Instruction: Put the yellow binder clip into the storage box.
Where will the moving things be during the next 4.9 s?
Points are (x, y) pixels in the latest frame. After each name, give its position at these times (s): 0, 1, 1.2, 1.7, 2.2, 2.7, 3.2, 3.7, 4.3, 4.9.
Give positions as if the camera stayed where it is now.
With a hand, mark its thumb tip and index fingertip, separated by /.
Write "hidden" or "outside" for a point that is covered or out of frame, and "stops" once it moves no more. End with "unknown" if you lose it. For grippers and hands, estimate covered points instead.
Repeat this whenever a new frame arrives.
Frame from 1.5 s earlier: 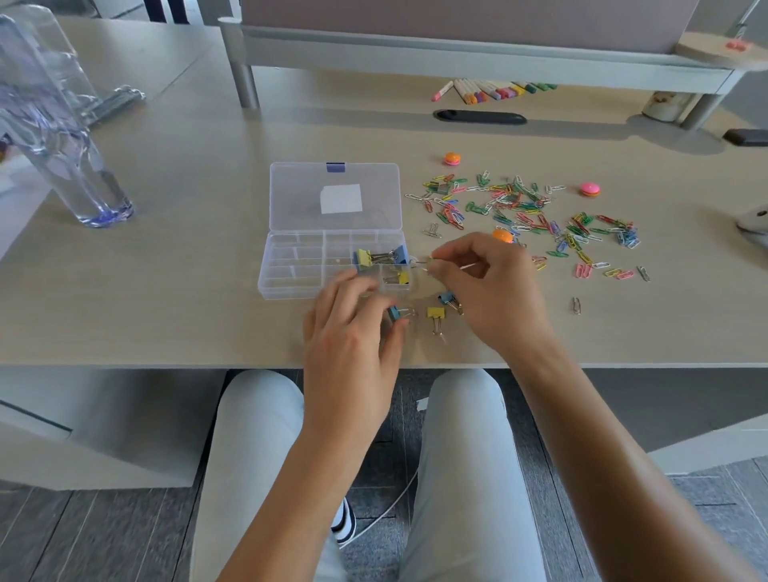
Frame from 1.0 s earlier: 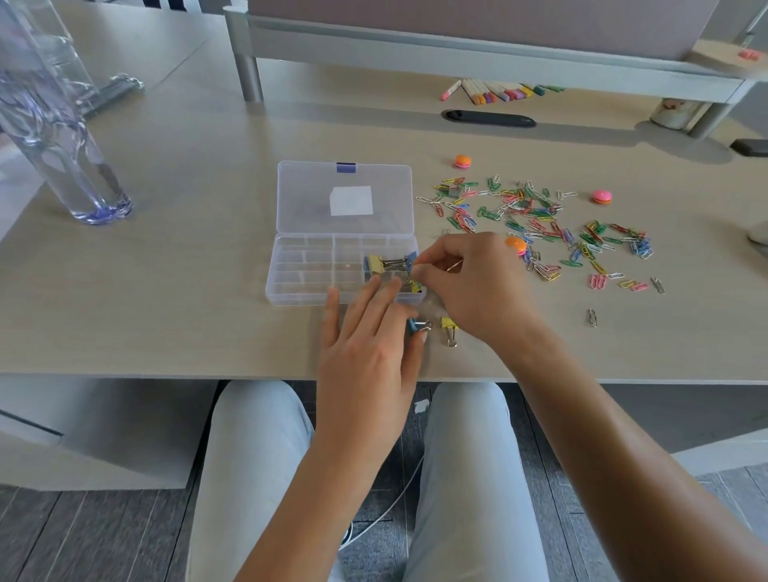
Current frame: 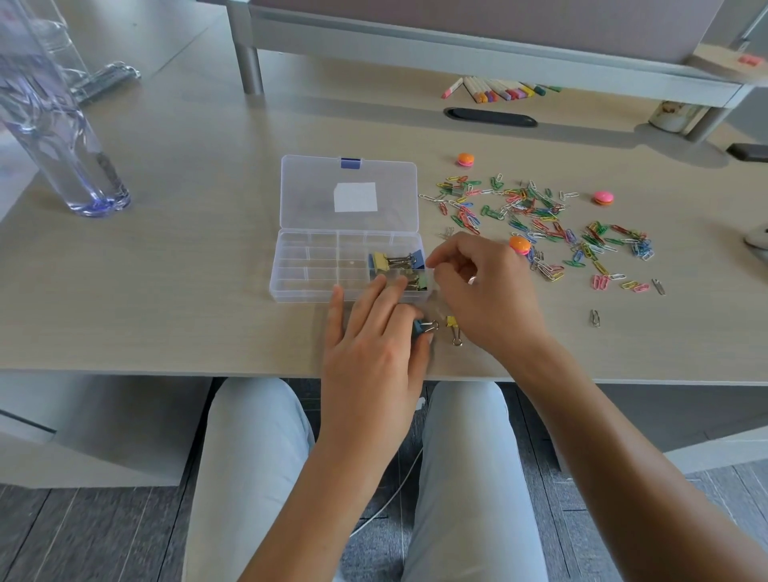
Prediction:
blue binder clip: (420, 326) (411, 310) (419, 298) (410, 284) stops
yellow binder clip: (452, 324) (452, 324) (452, 324) (452, 324) (452, 324) (452, 324) (452, 324) (455, 321) (433, 327) (399, 327)
yellow binder clip: hidden (487, 309) (487, 309) (487, 309) (487, 309) (487, 309) (487, 309) (487, 309) (490, 314) (427, 276)
left hand: (422, 331)/(415, 325) (406, 317)/(415, 302) (417, 306)/(418, 289) (406, 316)/(396, 278) (409, 316)/(396, 279) (410, 319)/(398, 285) (409, 319)/(406, 288) (465, 329)/(447, 317) (437, 335)/(428, 325) (403, 335)/(393, 330)
right hand: (448, 266)/(429, 267) (454, 305)/(439, 295) (445, 300)/(447, 295) (436, 281)/(438, 281) (434, 283)/(430, 284) (443, 290)/(423, 288) (492, 284)/(477, 277) (497, 301)/(506, 309) (491, 309)/(502, 305) (445, 267)/(445, 263)

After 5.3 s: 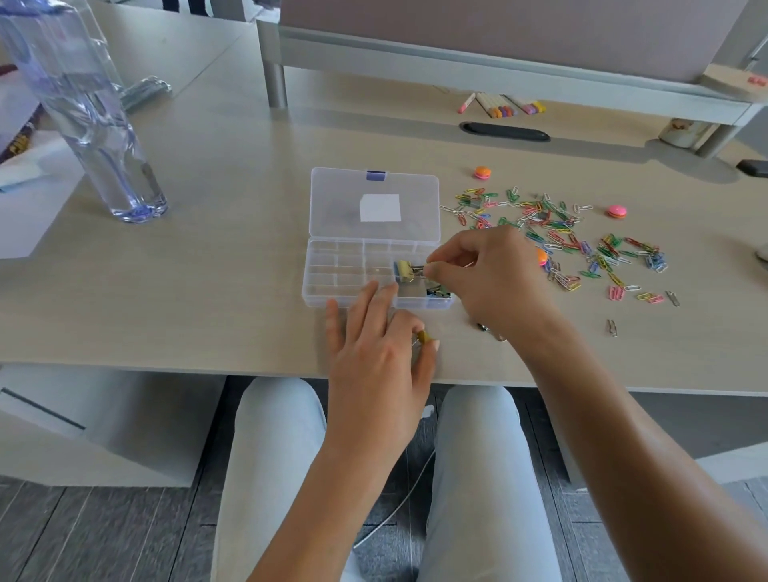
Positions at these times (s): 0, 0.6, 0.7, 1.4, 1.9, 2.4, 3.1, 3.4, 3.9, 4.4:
yellow binder clip: (422, 336) (420, 339) (420, 339) (420, 341) (418, 339) (418, 338) (416, 337) (415, 327) (419, 283) (416, 286)
left hand: (428, 339)/(417, 338) (423, 341)/(412, 337) (424, 341)/(414, 338) (425, 343)/(414, 339) (425, 342)/(413, 342) (424, 341)/(413, 338) (422, 341)/(414, 333) (418, 332)/(411, 327) (424, 285)/(421, 274) (397, 303)/(401, 282)
right hand: (433, 264)/(433, 264) (422, 273)/(418, 277) (421, 274)/(418, 277) (425, 271)/(422, 274) (431, 283)/(418, 283) (434, 287)/(420, 290) (430, 289)/(419, 297) (447, 274)/(428, 269) (472, 273)/(453, 272) (446, 280)/(435, 271)

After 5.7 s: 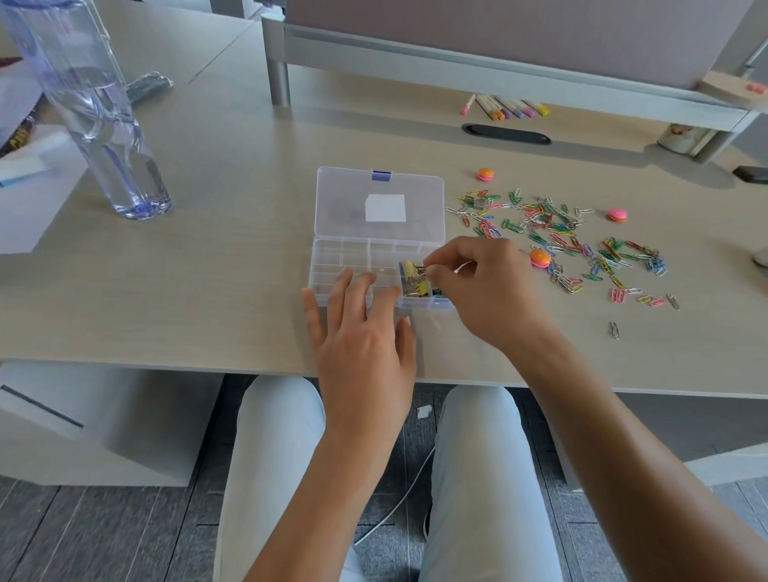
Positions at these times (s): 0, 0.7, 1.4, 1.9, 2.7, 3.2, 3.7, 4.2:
yellow binder clip: hidden hidden hidden hidden (514, 304) (512, 301) (526, 300) (451, 283)
blue binder clip: hidden hidden hidden hidden (498, 327) (491, 334) (481, 338) (422, 331)
left hand: (398, 320)/(393, 294) (398, 322)/(395, 298) (397, 322)/(396, 298) (398, 324)/(397, 300) (472, 335)/(469, 311) (483, 350)/(484, 332) (479, 342)/(475, 329) (421, 339)/(419, 325)
right hand: (439, 267)/(427, 266) (425, 277)/(422, 276) (458, 273)/(436, 270) (442, 286)/(422, 280) (541, 320)/(528, 307) (521, 306)/(518, 282) (524, 307)/(526, 296) (455, 286)/(455, 277)

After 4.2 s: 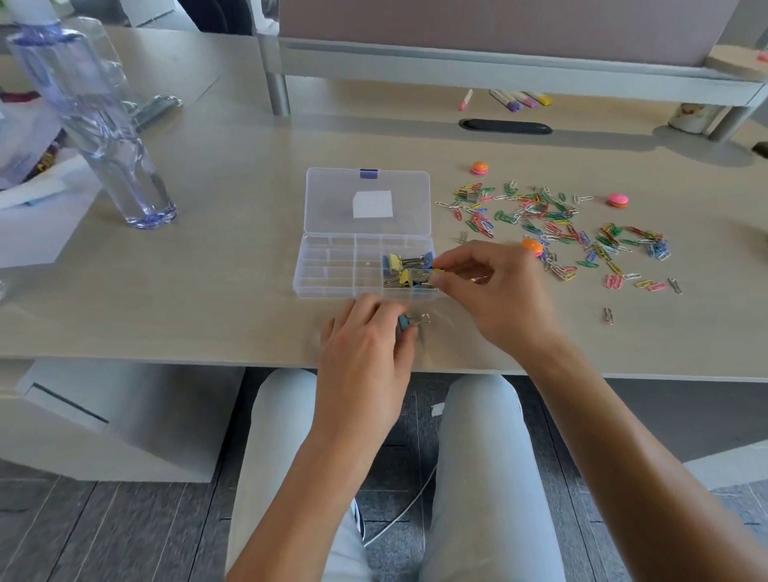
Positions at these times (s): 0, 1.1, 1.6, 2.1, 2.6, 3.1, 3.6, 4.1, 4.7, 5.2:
yellow binder clip: (434, 274) (398, 273) (399, 276) stops
blue binder clip: (406, 322) (391, 322) (394, 328) (356, 292) stops
left hand: (406, 329)/(404, 316) (397, 330)/(394, 321) (403, 332)/(399, 324) (360, 298)/(357, 284) stops
right hand: (438, 277)/(438, 268) (411, 280)/(404, 271) (421, 283)/(406, 279) (419, 272)/(403, 265) (410, 274)/(401, 267) (406, 267)/(406, 269) (407, 267)/(409, 270) (400, 268)/(407, 272) (408, 266)/(408, 269) (411, 269)/(408, 272)

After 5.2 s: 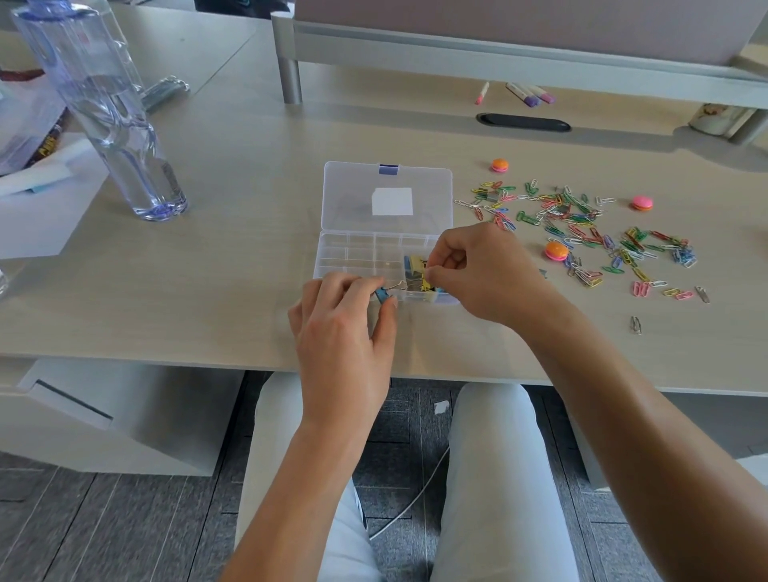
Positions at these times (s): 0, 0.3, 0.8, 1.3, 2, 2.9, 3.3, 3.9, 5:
blue binder clip: (382, 294) (403, 301) (405, 301) (399, 296) (384, 275) (380, 285) stops
orange binder clip: hidden hidden hidden hidden hidden hidden hidden (504, 271) (457, 292)
left hand: (384, 302)/(381, 287) (406, 307)/(404, 295) (407, 308)/(406, 295) (401, 303)/(397, 289) (389, 282)/(385, 264) (365, 314)/(367, 286) (396, 304)/(397, 280) (486, 287)/(489, 268) (454, 305)/(456, 290)
right hand: (435, 271)/(432, 274) (436, 271)/(433, 273) (435, 270)/(430, 275) (443, 256)/(436, 263) (452, 259)/(446, 269) (398, 275)/(383, 280) (491, 269)/(473, 261) (533, 304)/(516, 298) (529, 312)/(524, 295)

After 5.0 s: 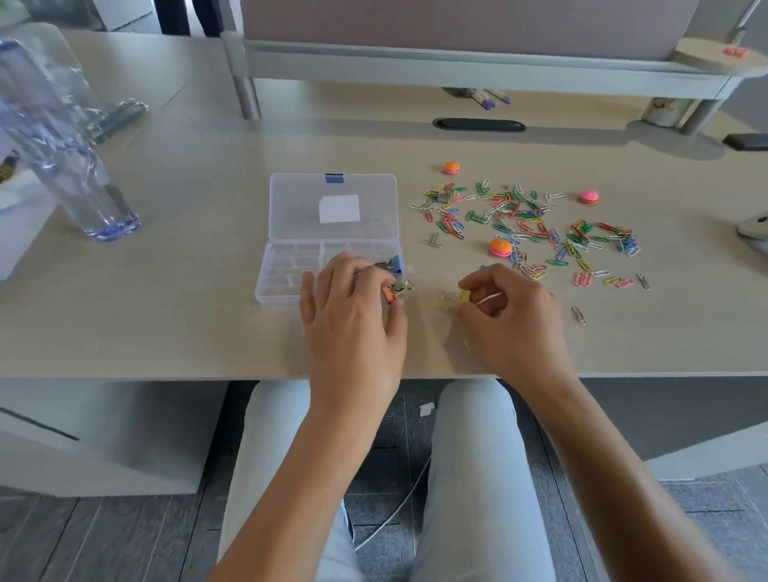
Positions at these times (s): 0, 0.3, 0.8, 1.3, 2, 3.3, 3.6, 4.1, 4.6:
yellow binder clip: (464, 296) (406, 267) (344, 276) (339, 285) (336, 286) (337, 287) (336, 288) (341, 284) (341, 284)
orange binder clip: (391, 293) (328, 318) (308, 325) (309, 325) (308, 323) (325, 328) (325, 328) (321, 318) (329, 300)
left hand: (390, 306)/(390, 291) (332, 329)/(329, 316) (313, 337)/(306, 321) (314, 333)/(309, 320) (312, 331)/(310, 318) (330, 333)/(326, 322) (330, 334)/(326, 322) (324, 329)/(319, 314) (323, 314)/(328, 293)
right hand: (467, 308)/(461, 292) (410, 271)/(406, 258) (345, 270)/(343, 263) (341, 272)/(339, 276) (338, 274)/(340, 276) (350, 278)/(337, 281) (347, 280)/(337, 283) (357, 264)/(349, 272) (348, 297)/(352, 299)

